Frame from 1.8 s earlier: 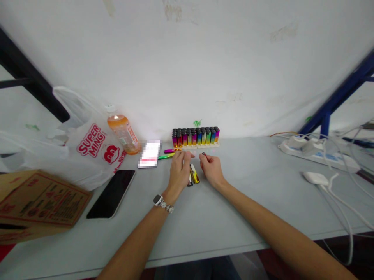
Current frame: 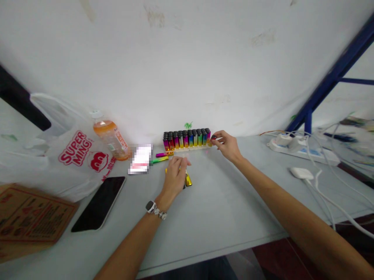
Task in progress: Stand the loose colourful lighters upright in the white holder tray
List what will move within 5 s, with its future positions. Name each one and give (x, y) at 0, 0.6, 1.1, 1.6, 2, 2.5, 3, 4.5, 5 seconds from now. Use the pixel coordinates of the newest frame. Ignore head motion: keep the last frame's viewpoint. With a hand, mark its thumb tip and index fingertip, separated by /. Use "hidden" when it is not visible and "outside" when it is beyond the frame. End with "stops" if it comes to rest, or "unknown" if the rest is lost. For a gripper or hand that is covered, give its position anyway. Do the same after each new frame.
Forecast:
silver-yellow gradient lighter: (188, 180) (188, 180) (188, 180) (195, 176) (194, 164) (197, 155) (198, 157) (194, 147) (188, 144)
left hand: (185, 158)/(191, 166) (189, 167)/(188, 164) (198, 167)/(195, 166) (189, 167)/(192, 166) (185, 164)/(187, 160) (190, 167)/(190, 163) (189, 167)/(190, 165) (193, 180)/(189, 166) (189, 182)/(188, 167)
right hand: (212, 141)/(212, 137) (210, 138)/(209, 137) (211, 136)/(209, 132) (195, 167)/(200, 168) (191, 159)/(196, 162) (191, 154)/(195, 159) (194, 157)/(197, 166) (192, 148)/(191, 146) (189, 142)/(187, 141)

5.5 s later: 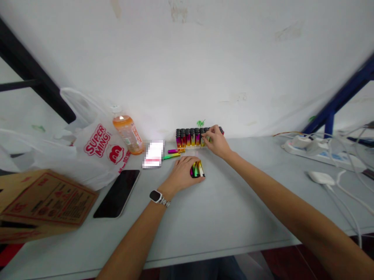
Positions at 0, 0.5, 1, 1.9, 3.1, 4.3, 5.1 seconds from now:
silver-yellow gradient lighter: (201, 170) (201, 169) (206, 148) (213, 156) (213, 158) (209, 139) (208, 138)
left hand: (203, 178)/(202, 162) (202, 180)/(197, 155) (202, 179)/(196, 154) (203, 177)/(197, 156) (203, 178)/(198, 157) (203, 179)/(200, 161) (204, 179)/(200, 160)
right hand: (204, 137)/(203, 137) (200, 166)/(206, 166) (204, 153)/(207, 154) (207, 153)/(210, 165) (208, 156)/(211, 166) (210, 138)/(210, 136) (209, 141)/(207, 131)

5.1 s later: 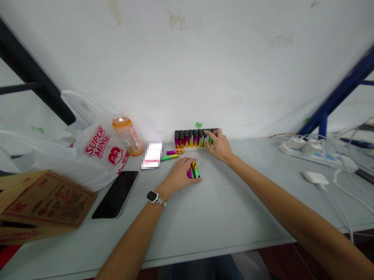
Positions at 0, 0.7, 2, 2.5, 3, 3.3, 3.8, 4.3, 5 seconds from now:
green-yellow gradient lighter: (196, 171) (196, 162) (213, 161) (210, 159) (213, 160) (211, 161) (212, 139) stops
magenta-gold gradient lighter: (190, 172) (190, 172) (190, 172) (190, 172) (190, 172) (190, 172) (201, 171) (202, 170) (202, 163)
left hand: (201, 180)/(197, 161) (202, 163)/(195, 152) (192, 156)/(197, 161) (192, 155)/(197, 162) (195, 159)/(197, 162) (196, 182)/(192, 163) (206, 181)/(202, 166) (205, 179)/(204, 167) (197, 159)/(200, 167)
right hand: (207, 143)/(204, 132) (200, 168)/(195, 160) (213, 151)/(212, 165) (202, 157)/(207, 165) (205, 157)/(207, 162) (206, 154)/(207, 156) (213, 140)/(215, 137) (211, 138)/(211, 137) (197, 166)/(194, 160)

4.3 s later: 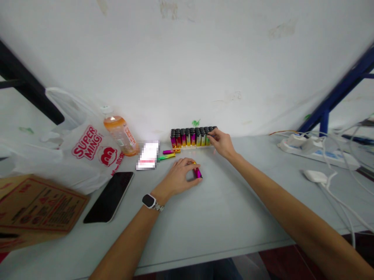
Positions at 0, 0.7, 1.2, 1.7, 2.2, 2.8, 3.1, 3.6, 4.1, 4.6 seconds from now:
magenta-gold gradient lighter: (198, 171) (197, 164) (207, 163) (209, 162) (207, 161) (210, 160) (208, 156) (213, 138) stops
left hand: (201, 180)/(201, 167) (193, 159)/(196, 167) (185, 156)/(193, 165) (192, 160)/(198, 170) (192, 161)/(198, 171) (193, 161)/(199, 171) (194, 161)/(198, 172) (194, 162)/(198, 172) (194, 162)/(198, 172) (190, 168)/(192, 170)
right hand: (208, 137)/(208, 136) (192, 167)/(190, 160) (204, 153)/(202, 162) (208, 152)/(208, 166) (198, 159)/(204, 164) (202, 159)/(205, 161) (203, 155)/(203, 154) (214, 139)/(214, 137) (215, 136)/(213, 134) (198, 152)/(194, 144)

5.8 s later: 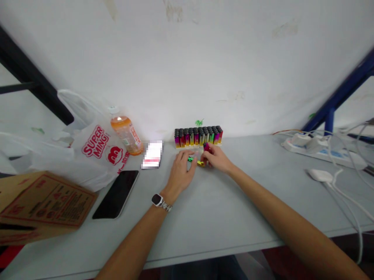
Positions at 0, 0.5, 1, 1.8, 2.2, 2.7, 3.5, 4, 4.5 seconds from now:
magenta-gold gradient lighter: (207, 150) (213, 154) (213, 154) (213, 154) (212, 155) (212, 155) (190, 142) stops
left hand: (196, 159)/(197, 154) (196, 158)/(199, 158) (199, 160)/(199, 162) (199, 163)/(199, 163) (199, 163)/(199, 163) (199, 164)/(200, 164) (197, 165)/(197, 165) (196, 165)/(197, 165) (180, 160)/(185, 157)
right hand: (202, 154)/(203, 154) (213, 143)/(212, 160) unknown

